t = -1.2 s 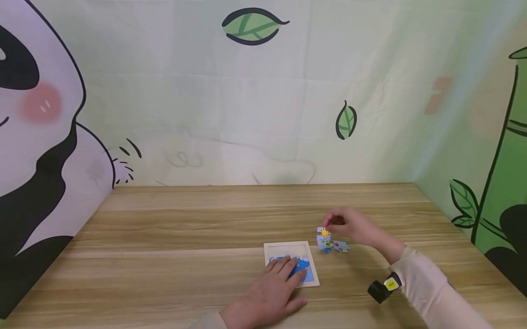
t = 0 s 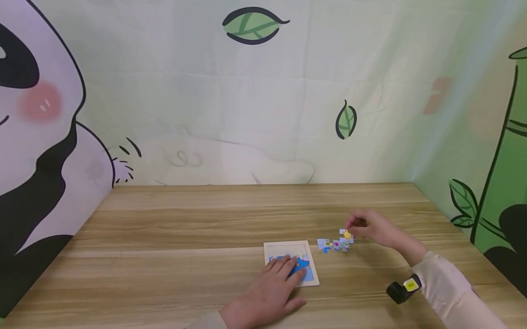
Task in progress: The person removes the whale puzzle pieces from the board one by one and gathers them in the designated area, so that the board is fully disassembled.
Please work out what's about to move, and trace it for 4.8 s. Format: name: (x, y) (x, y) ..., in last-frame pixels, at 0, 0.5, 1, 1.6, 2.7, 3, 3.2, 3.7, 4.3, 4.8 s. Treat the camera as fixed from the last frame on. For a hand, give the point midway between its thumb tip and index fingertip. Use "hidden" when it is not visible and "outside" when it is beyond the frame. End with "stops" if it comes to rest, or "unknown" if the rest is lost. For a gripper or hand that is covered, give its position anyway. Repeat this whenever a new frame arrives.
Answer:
puzzle piece with yellow sun: (347, 237) (353, 241) (357, 245) stops
right hand: (337, 225) (344, 228) (346, 233) (344, 235) (332, 229) (327, 227) (322, 230) (312, 239) (300, 249) (300, 251)

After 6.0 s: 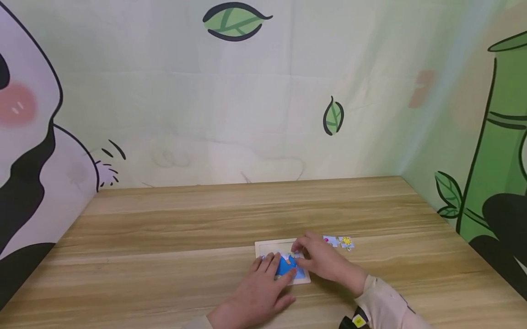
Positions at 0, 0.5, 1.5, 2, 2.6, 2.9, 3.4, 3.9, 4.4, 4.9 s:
blue whale tail puzzle piece: (293, 260) (293, 260) (295, 259) (294, 260) (296, 257) (301, 254) (312, 247) (323, 246) (336, 249) (346, 254)
right hand: (288, 249) (286, 249) (285, 250) (286, 247) (290, 243) (294, 240) (303, 235) (314, 234) (326, 236) (333, 239)

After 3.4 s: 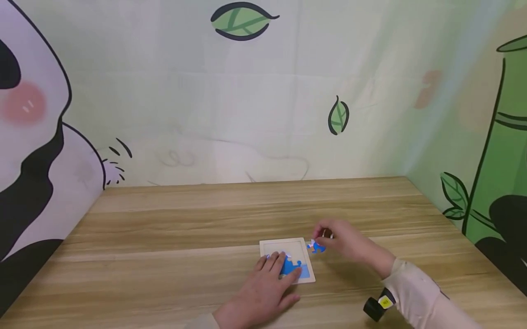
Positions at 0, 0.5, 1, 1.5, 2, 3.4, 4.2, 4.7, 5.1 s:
blue whale tail puzzle piece: (317, 247) (328, 245) (341, 249) (350, 254) (354, 257) stops
right hand: (308, 234) (319, 233) (330, 235) (337, 239) (341, 242) (341, 237) (319, 239) (305, 241) (296, 240)

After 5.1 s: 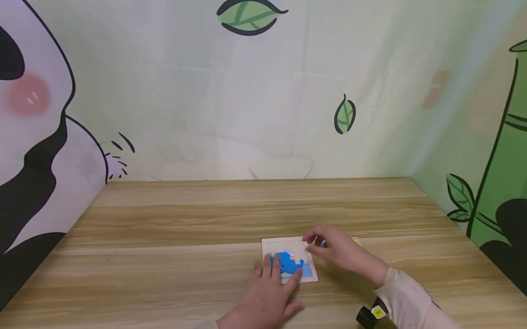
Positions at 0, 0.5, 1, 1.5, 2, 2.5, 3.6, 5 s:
blue whale body puzzle piece: (287, 260) (287, 260) (287, 260) (287, 260) (285, 260) (286, 259) (295, 250) (333, 251)
right hand: (299, 239) (289, 241) (283, 243) (282, 245) (281, 245) (280, 244) (289, 234) (324, 234)

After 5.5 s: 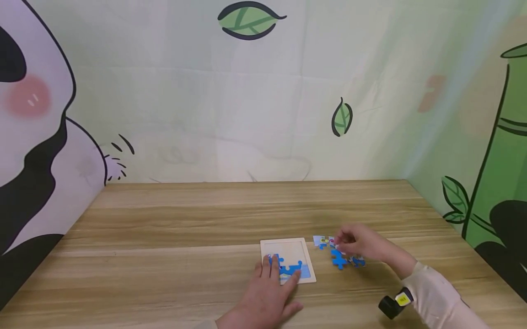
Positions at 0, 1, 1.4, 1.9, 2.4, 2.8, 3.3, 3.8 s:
right hand: (327, 240) (326, 243) (322, 241) (314, 234) (301, 236) (288, 239) (279, 243) (275, 248)

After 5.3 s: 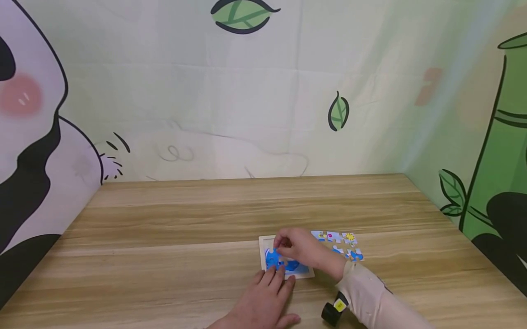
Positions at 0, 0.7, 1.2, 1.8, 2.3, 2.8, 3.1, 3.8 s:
blue whale head puzzle piece: (273, 257) (273, 255) (280, 251) (300, 242) (313, 245) (321, 253) stops
right hand: (272, 243) (273, 243) (279, 239) (297, 232) (309, 233) (315, 239) stops

